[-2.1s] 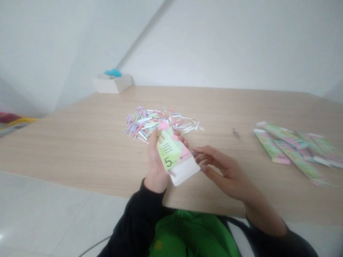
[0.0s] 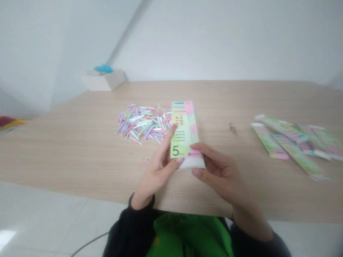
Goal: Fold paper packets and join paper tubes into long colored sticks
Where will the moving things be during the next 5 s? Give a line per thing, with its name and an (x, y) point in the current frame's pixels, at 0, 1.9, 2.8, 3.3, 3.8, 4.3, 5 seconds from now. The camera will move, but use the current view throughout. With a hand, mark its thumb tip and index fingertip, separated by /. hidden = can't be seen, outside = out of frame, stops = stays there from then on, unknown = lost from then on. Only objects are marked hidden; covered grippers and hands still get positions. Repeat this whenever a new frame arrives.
pastel green and pink paper packet: (185, 133) (158, 140) (145, 146) (150, 146) (182, 136) (212, 115) (215, 107)
left hand: (183, 156)/(177, 127) (154, 140)/(168, 136) unknown
right hand: (191, 167)/(188, 148) (173, 164)/(179, 148) (173, 164)/(168, 146) (169, 169)/(177, 152) (189, 180)/(193, 146) (217, 130)/(218, 131) (219, 114)/(223, 115)

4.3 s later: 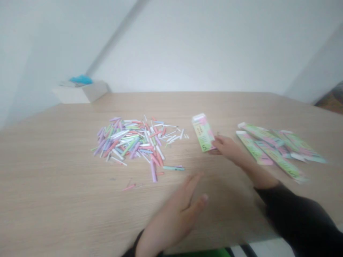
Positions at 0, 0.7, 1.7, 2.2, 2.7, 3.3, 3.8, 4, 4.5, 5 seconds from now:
pastel green and pink paper packet: (204, 133) (203, 119) stops
pastel green and pink paper packet: (254, 148) (254, 148) (254, 148) (245, 148) (248, 202) (187, 213) (183, 209) (181, 211) (173, 218) (173, 219)
left hand: (207, 195)/(201, 175) (216, 240)/(215, 223) (206, 238)/(213, 228) (209, 231)/(215, 229) (224, 201)/(213, 157) (178, 187)/(173, 173) (176, 188)/(168, 184) (172, 189)/(167, 183) (176, 194)/(168, 188) (179, 195)/(171, 188)
right hand: (207, 142)/(209, 143) (206, 124)/(210, 124) (249, 153)/(258, 162) (254, 162)/(257, 165) (260, 194)/(258, 163) (194, 182)/(192, 180) (193, 177)/(192, 163) (187, 180)/(185, 164) (186, 191)/(178, 185) (187, 188)/(179, 188)

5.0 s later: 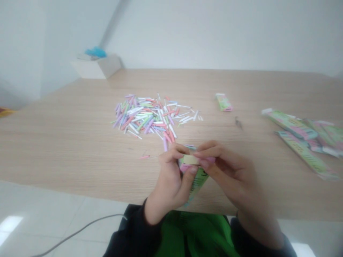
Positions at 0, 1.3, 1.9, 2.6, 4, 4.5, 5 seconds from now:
pastel green and pink paper packet: (194, 177) (198, 188) (198, 183) (230, 143) (242, 102) stops
pastel green and pink paper packet: (291, 124) (291, 124) (291, 124) (291, 124) (286, 107) (190, 156) (227, 160)
left hand: (192, 166)/(186, 159) (191, 164)/(197, 162) (195, 168)/(194, 154) (195, 176)/(191, 143) (196, 184)/(205, 185) (179, 140)/(190, 142) (185, 140)/(199, 182)
right hand: (201, 161)/(194, 159) (201, 175)/(206, 165) (206, 165)/(208, 151) (250, 141)/(252, 132) (276, 109)/(291, 106) (197, 194)/(197, 150) (236, 166)/(230, 155)

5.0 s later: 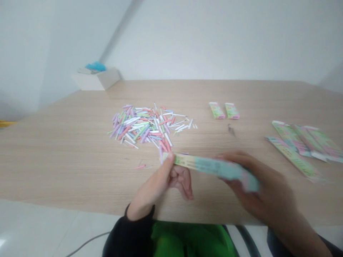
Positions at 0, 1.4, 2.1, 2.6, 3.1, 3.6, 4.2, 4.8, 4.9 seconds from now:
pastel green and pink paper packet: (214, 168) (167, 170) (186, 199) (177, 176) (177, 163) (204, 158) (189, 173) (189, 179) (189, 180)
left hand: (176, 150)/(191, 191) (150, 150)/(146, 145) (179, 158)/(166, 156) (160, 143)/(149, 141) (170, 142)/(186, 148) (180, 153)/(207, 166) (180, 167)/(176, 156) (182, 173)/(179, 170) (182, 173)/(177, 166)
right hand: (224, 174)/(217, 163) (185, 184)/(192, 143) (188, 162)/(186, 156) (186, 187)/(179, 157) (190, 170)/(177, 158) (214, 165)/(223, 149) (191, 169)/(203, 158) (194, 172)/(187, 161) (193, 173)/(186, 165)

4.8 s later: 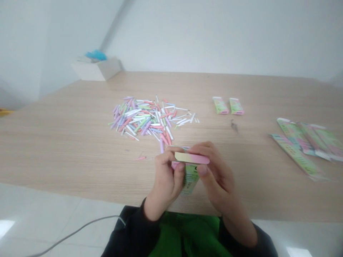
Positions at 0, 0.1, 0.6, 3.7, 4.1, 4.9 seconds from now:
pastel green and pink paper packet: (190, 171) (190, 172) (188, 170) (249, 106) stops
pastel green and pink paper packet: (297, 156) (297, 156) (297, 156) (285, 143) (205, 199) (197, 159)
left hand: (183, 165)/(181, 161) (184, 165)/(178, 158) (196, 172)/(188, 143) (191, 183)/(204, 185) (190, 158)/(200, 169) (191, 158)/(188, 147)
right hand: (196, 165)/(189, 152) (195, 165)/(188, 157) (194, 161)/(182, 158) (283, 152)/(287, 149) (205, 180)/(200, 194) (204, 167)/(203, 141)

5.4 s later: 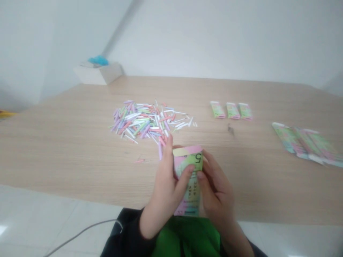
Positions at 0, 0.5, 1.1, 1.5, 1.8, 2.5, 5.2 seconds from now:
pastel green and pink paper packet: (188, 178) (188, 175) (189, 185) (185, 184) (187, 182) (185, 196) (260, 109)
pastel green and pink paper packet: (288, 139) (288, 139) (288, 139) (288, 139) (288, 139) (288, 139) (281, 126)
left hand: (192, 164)/(174, 134) (185, 170)/(170, 157) (183, 177)/(180, 160) (182, 180)/(175, 161) (184, 182)/(177, 160) (181, 183)/(176, 163) (172, 170)/(180, 171)
right hand: (200, 172)/(200, 152) (197, 174)/(197, 157) (200, 174)/(210, 164) (190, 171)/(181, 165) (191, 170)/(181, 161) (191, 182)/(177, 167) (287, 129)/(288, 136)

